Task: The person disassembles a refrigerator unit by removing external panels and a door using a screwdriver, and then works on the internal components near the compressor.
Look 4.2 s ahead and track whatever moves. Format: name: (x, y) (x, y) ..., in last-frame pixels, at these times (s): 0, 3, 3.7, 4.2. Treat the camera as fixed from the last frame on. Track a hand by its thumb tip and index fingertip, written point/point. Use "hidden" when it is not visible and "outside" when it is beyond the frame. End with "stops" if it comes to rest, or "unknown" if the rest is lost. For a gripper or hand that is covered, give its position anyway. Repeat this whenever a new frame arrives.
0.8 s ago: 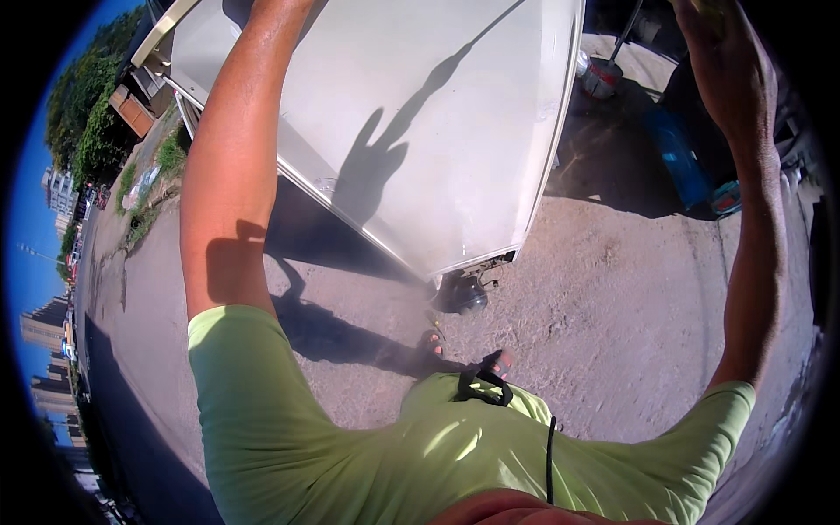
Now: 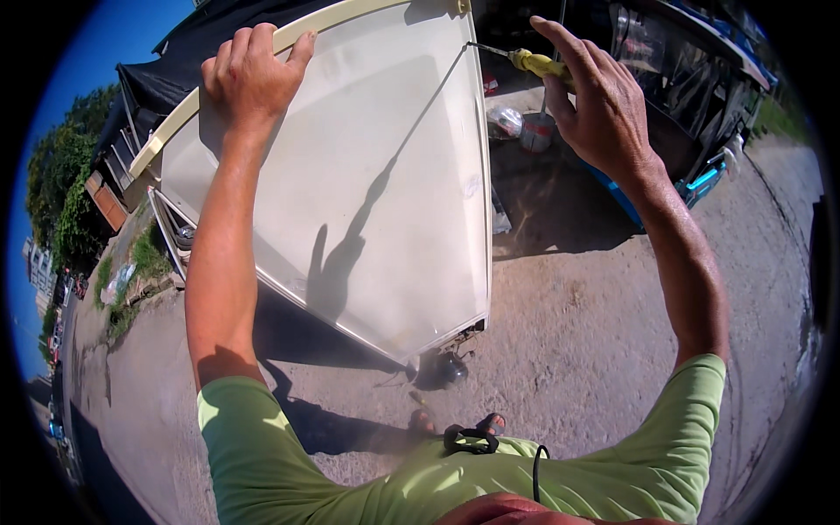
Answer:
yellow-handled screwdriver: (530, 62) (570, 264) (532, 40) (532, 40)
left hand: (311, 38)/(275, 39) (302, 39)/(267, 24) (306, 39)/(271, 36) (306, 40)/(272, 36)
right hand: (549, 73)/(538, 23) (589, 277)/(574, 270) (559, 54)/(548, 38) (556, 54)/(546, 38)

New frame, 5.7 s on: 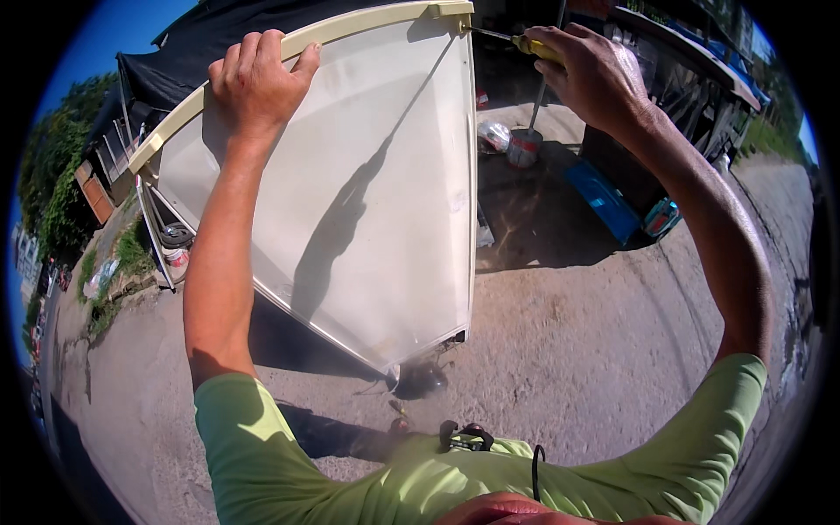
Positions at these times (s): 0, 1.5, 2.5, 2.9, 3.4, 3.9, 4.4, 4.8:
right hand: (536, 59)/(533, 29) (547, 53)/(552, 45) (537, 38)/(541, 26) (529, 63)/(529, 33) (537, 56)/(530, 27) (551, 43)/(545, 3) (563, 50)/(557, 9) (561, 43)/(557, 1)

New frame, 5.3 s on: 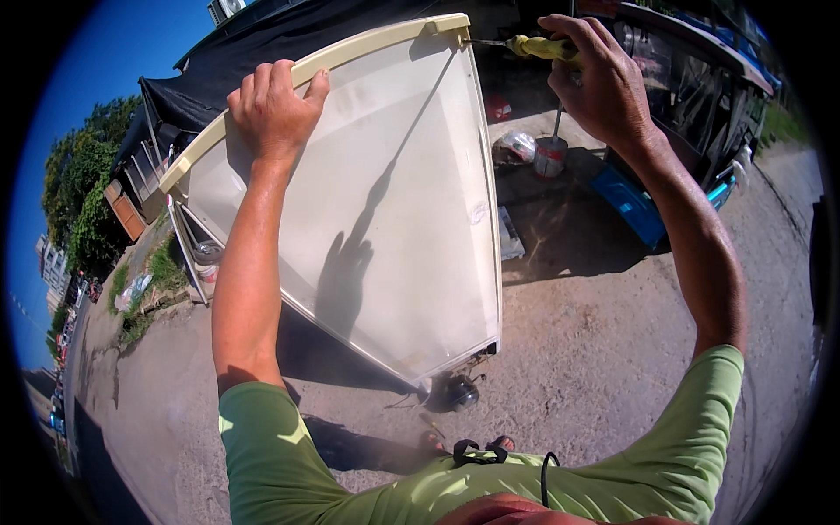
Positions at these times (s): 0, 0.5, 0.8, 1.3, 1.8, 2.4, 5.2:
yellow-handled screwdriver: (526, 46) (527, 116) (509, 94) (545, 74) (537, 72) (545, 64) (494, 413)
left hand: (319, 73)/(293, 74) (324, 71)/(296, 68) (319, 74)/(290, 80) (335, 71)/(306, 76) (341, 70)/(312, 70) (345, 63)/(323, 66) (413, 407)/(413, 406)
right hand: (561, 61)/(544, 19) (529, 52)/(530, 52) (469, 29)/(477, 50) (493, 25)/(504, 42) (491, 24)/(500, 42) (508, 25)/(518, 34) (481, 386)/(482, 390)

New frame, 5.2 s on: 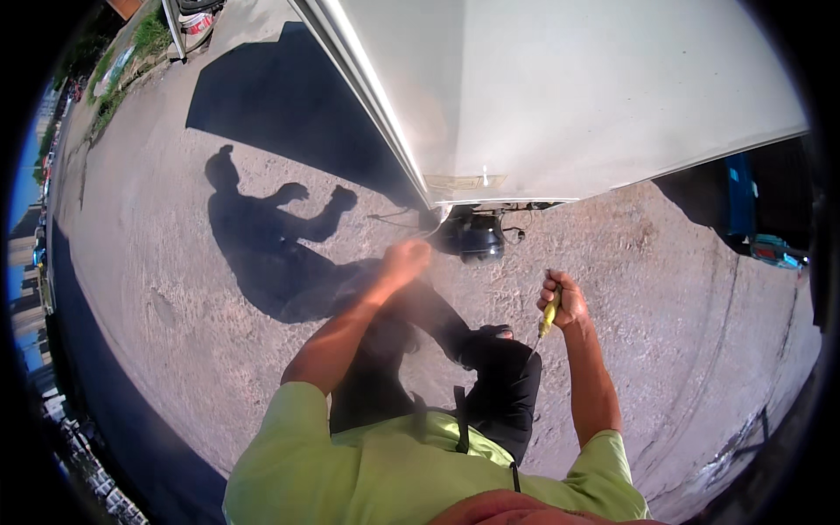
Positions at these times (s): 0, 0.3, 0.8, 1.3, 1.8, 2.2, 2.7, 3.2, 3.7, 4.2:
yellow-handled screwdriver: (546, 320) (469, 271) (451, 274) (450, 269) (448, 262) (448, 261) (468, 237) (465, 226) stops
left hand: (426, 247)/(425, 245) (429, 220)/(428, 217) (433, 212)/(419, 195) (432, 203)/(422, 195) (426, 201)/(418, 191) (415, 205)/(412, 195) (415, 203)/(409, 195) (431, 200)/(413, 192) (428, 198)/(418, 188) (429, 199)/(420, 193)
right hand: (547, 267)/(544, 273) (452, 241)/(451, 244) (429, 252)/(433, 256) (428, 247)/(432, 249) (431, 238)/(434, 245) (430, 238)/(434, 244) (457, 204)/(457, 206) (473, 190)/(467, 195) stops

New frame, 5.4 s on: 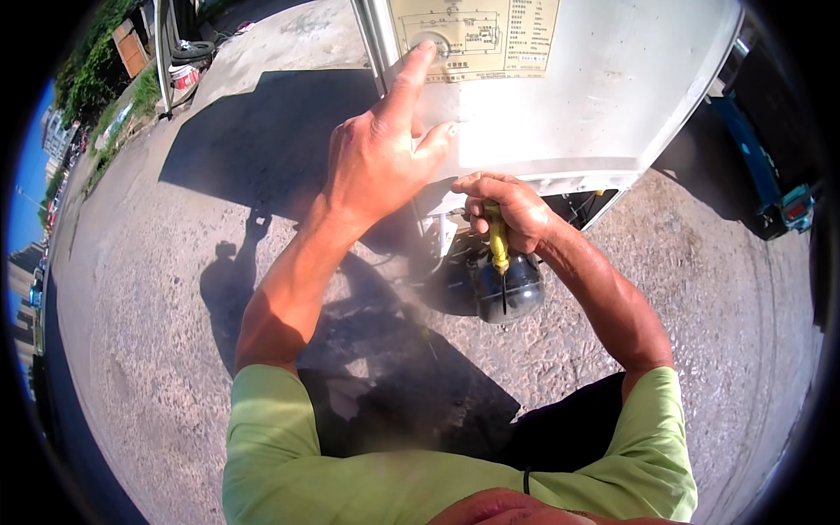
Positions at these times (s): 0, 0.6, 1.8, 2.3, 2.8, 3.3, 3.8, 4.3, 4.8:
yellow-handled screwdriver: (499, 249) (558, 260) (555, 276) (578, 253) (582, 256) (582, 234) (581, 238) (592, 229) (588, 231)
left hand: (444, 135)/(427, 51) (445, 200)/(442, 189) (434, 237)/(430, 241) (434, 238)/(433, 239) (433, 241)/(426, 242) (436, 238)/(428, 238) (427, 239)/(420, 239) stops
right hand: (470, 186)/(455, 191) (554, 198)/(544, 204) (535, 224)/(532, 229) (572, 206)/(572, 195) (574, 194)/(573, 199) (589, 191)/(589, 185) (590, 187)/(586, 187) (615, 176)/(606, 188) (606, 179)/(601, 186)

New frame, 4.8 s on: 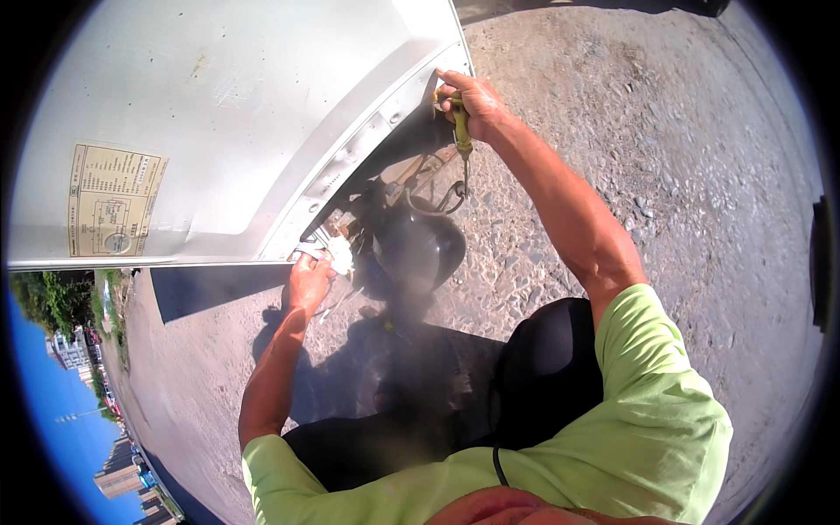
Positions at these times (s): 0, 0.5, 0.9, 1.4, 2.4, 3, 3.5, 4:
yellow-handled screwdriver: (462, 138) (488, 143) (534, 172) (542, 186) (578, 229) (570, 236) stops
left hand: (327, 257)/(328, 257) (273, 272)/(273, 270) (145, 254)/(154, 223) (156, 263)/(165, 234) (174, 260)/(181, 240) (351, 229)/(350, 222) (380, 204)/(390, 214) (381, 221)/(383, 231)
right hand: (438, 71)/(443, 81) (462, 79)/(458, 90) (545, 109)/(532, 114) (553, 129)/(544, 129) (596, 217)/(600, 210) (581, 220)/(586, 207) stops

